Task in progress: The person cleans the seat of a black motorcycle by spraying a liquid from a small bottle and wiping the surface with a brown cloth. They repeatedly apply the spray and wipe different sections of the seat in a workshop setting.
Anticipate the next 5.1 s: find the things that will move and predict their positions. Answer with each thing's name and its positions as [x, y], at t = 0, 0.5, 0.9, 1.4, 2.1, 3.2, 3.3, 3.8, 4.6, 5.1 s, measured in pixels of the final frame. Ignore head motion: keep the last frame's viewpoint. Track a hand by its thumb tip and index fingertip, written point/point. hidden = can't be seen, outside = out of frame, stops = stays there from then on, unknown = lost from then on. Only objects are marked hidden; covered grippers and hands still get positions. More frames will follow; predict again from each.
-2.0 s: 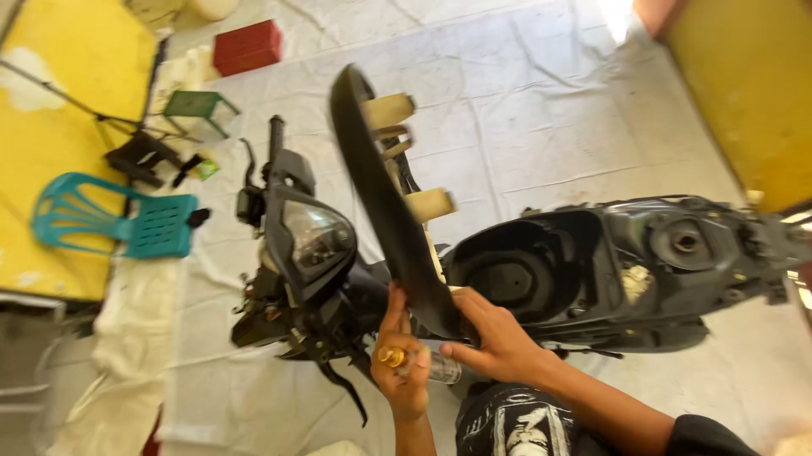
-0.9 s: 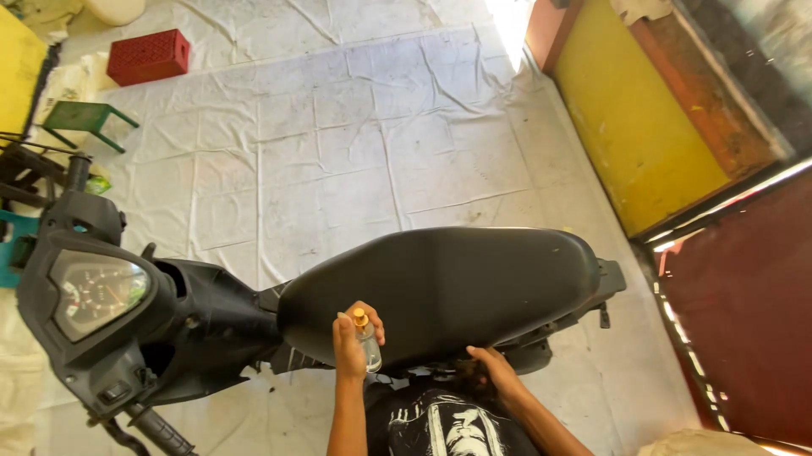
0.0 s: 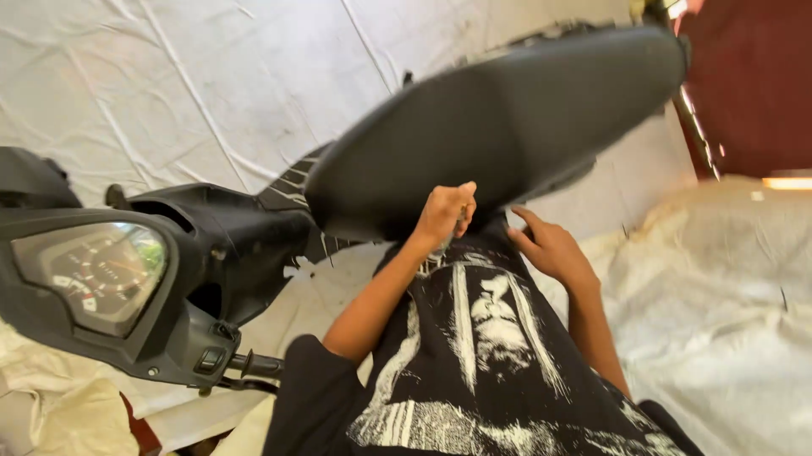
small clear spray bottle with gold nozzle: [454, 228] [423, 222] [402, 218] hidden hidden [494, 220] [506, 240] [521, 216] [433, 188] [490, 183]
brown cloth: [518, 237] [491, 241] [503, 244] [553, 201] [535, 194] [546, 234] [549, 234] [566, 188] [537, 170] [541, 175]
left hand: [473, 185]/[468, 219] [428, 174]/[432, 205] [393, 161]/[406, 187] [387, 187]/[401, 215] [401, 190]/[407, 216] [509, 191]/[512, 189] [533, 225]/[532, 198] [531, 201]/[514, 206] [445, 153]/[432, 139] [526, 193]/[521, 137]
right hand: [511, 233]/[515, 212] [486, 244]/[495, 222] [517, 234]/[517, 215] [572, 193]/[573, 172] [579, 194]/[585, 172] [582, 259]/[569, 205] [584, 250]/[571, 198] [598, 194]/[594, 174] [580, 156]/[563, 158] [549, 168]/[520, 159]

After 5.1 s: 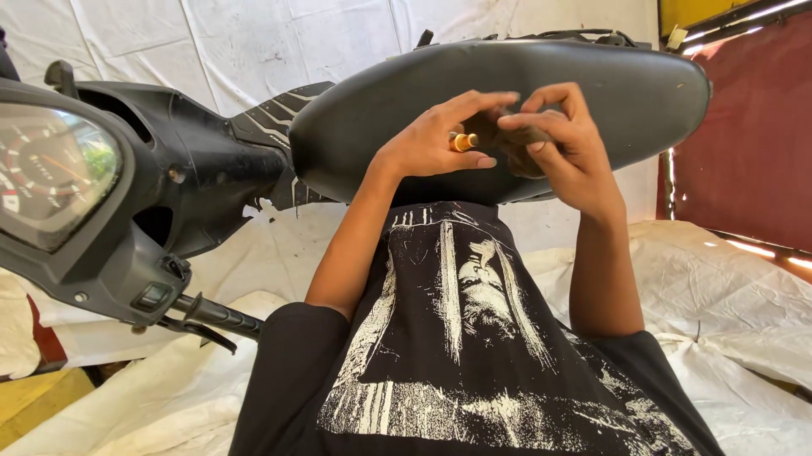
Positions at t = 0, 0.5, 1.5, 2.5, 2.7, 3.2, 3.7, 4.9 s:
small clear spray bottle with gold nozzle: [463, 143] [429, 107] [403, 128] [392, 107] [452, 127] [496, 132] [503, 153] [399, 205]
brown cloth: [518, 146] [492, 123] [485, 146] [516, 115] [537, 138] [575, 151] [584, 158] [558, 204]
left hand: [498, 166]/[512, 100] [449, 112]/[434, 105] [408, 137]/[408, 123] [435, 140]/[429, 96] [479, 164]/[512, 83] [519, 166]/[522, 149] [522, 183]/[541, 162] [418, 217]/[415, 202]
right hand: [528, 139]/[501, 122] [527, 134]/[530, 123] [550, 167]/[545, 145] [570, 115]/[552, 90] [522, 126]/[512, 115] [604, 153]/[605, 118] [647, 126]/[632, 107] [685, 176]/[671, 166]

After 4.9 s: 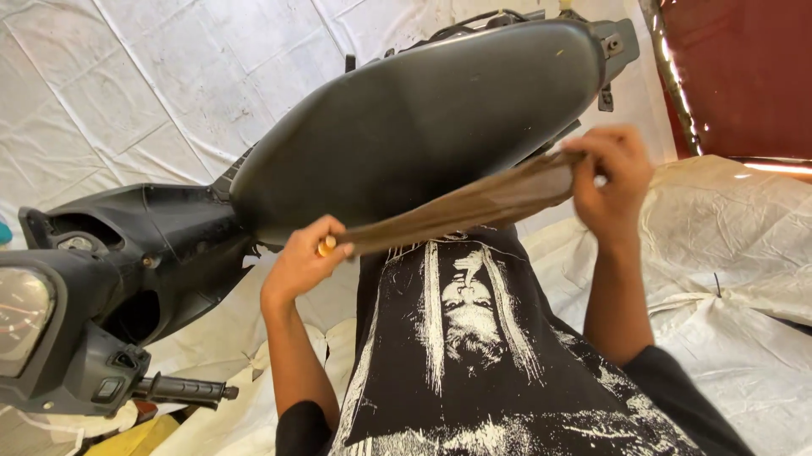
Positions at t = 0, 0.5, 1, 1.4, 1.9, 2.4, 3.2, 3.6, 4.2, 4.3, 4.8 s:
small clear spray bottle with gold nozzle: [327, 246] [336, 168] [298, 180] [330, 193] [311, 184] [308, 183] [312, 176] [310, 178] [316, 179] stops
brown cloth: [469, 206] [440, 88] [502, 70] [539, 73] [565, 90] [515, 118] [594, 62] [570, 39] [563, 86] [563, 87] [538, 112]
left hand: [348, 251]/[343, 237] [347, 159]/[344, 138] [307, 162]/[306, 158] [357, 188]/[347, 184] [344, 193]/[345, 186] [338, 193]/[341, 179] [341, 185]/[343, 168] [341, 187]/[343, 171] stops
right hand: [586, 145]/[563, 142] [433, 102]/[436, 62] [465, 80]/[494, 39] [540, 74]/[571, 44] [563, 75]/[606, 47] [491, 132]/[507, 95] [514, 63]/[528, 34] [534, 31]/outside [559, 119]/[572, 65] [524, 111]/[556, 65] [541, 106]/[566, 79]

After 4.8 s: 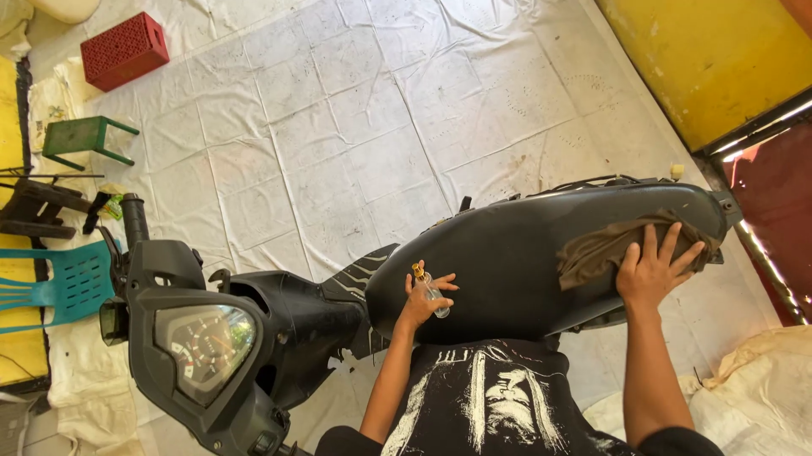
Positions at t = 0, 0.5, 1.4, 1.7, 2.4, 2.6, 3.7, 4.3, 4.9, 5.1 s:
brown cloth: [628, 251] [579, 284] [611, 278] [584, 284] [574, 236] [542, 226] [536, 202] [571, 213] [595, 266] [553, 293]
right hand: [631, 246]/[649, 227] [587, 283]/[599, 262] [572, 300]/[571, 265] [597, 293]/[589, 260] [564, 241]/[565, 213] [499, 264]/[494, 238] [484, 228]/[487, 207] [523, 250]/[530, 224] [548, 290]/[549, 269] [556, 300]/[550, 273]

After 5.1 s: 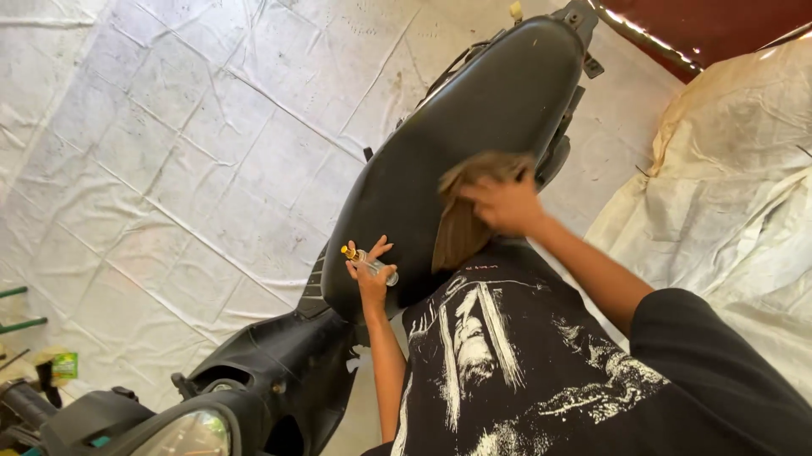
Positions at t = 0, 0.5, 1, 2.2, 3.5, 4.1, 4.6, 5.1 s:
small clear spray bottle with gold nozzle: [372, 266] [371, 268] [373, 268] [424, 245] [386, 280] [385, 286] [391, 281] [382, 281]
brown cloth: [472, 203] [433, 221] [527, 88] [475, 58] [515, 49] [499, 78] [453, 188] [420, 184]
left hand: [396, 269]/[392, 247] [395, 269]/[390, 250] [397, 265]/[391, 248] [439, 234]/[438, 234] [406, 274]/[377, 253] [402, 288]/[390, 267] [415, 289]/[411, 281] [410, 287]/[405, 279]
right hand: [478, 207]/[459, 187] [454, 250]/[433, 245] [477, 155]/[467, 131] [458, 129]/[426, 117] [500, 81]/[488, 47] [480, 114]/[500, 55] [458, 220]/[452, 212] [423, 234]/[405, 213]

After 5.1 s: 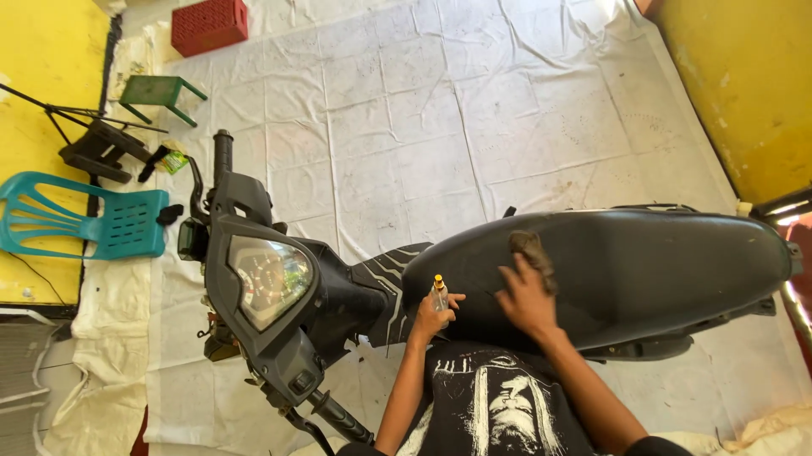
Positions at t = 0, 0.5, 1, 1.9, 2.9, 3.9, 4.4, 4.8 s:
small clear spray bottle with gold nozzle: [440, 295] [432, 293] [417, 298] [411, 292] [415, 274] [444, 289] [467, 305] [485, 314]
brown cloth: [532, 257] [527, 235] [527, 213] [440, 225] [555, 204] [551, 268] [589, 260] [551, 310]
left hand: [456, 318]/[457, 310] [447, 315]/[450, 307] [438, 307]/[437, 297] [434, 302]/[432, 287] [441, 283]/[434, 269] [464, 299]/[463, 281] [487, 306]/[483, 293] [505, 314]/[499, 301]
right hand: [499, 292]/[502, 266] [508, 257]/[504, 236] [523, 217]/[528, 207] [446, 234]/[445, 219] [559, 223]/[560, 207] [553, 272]/[555, 269] [601, 262]/[593, 252] [564, 310]/[559, 298]

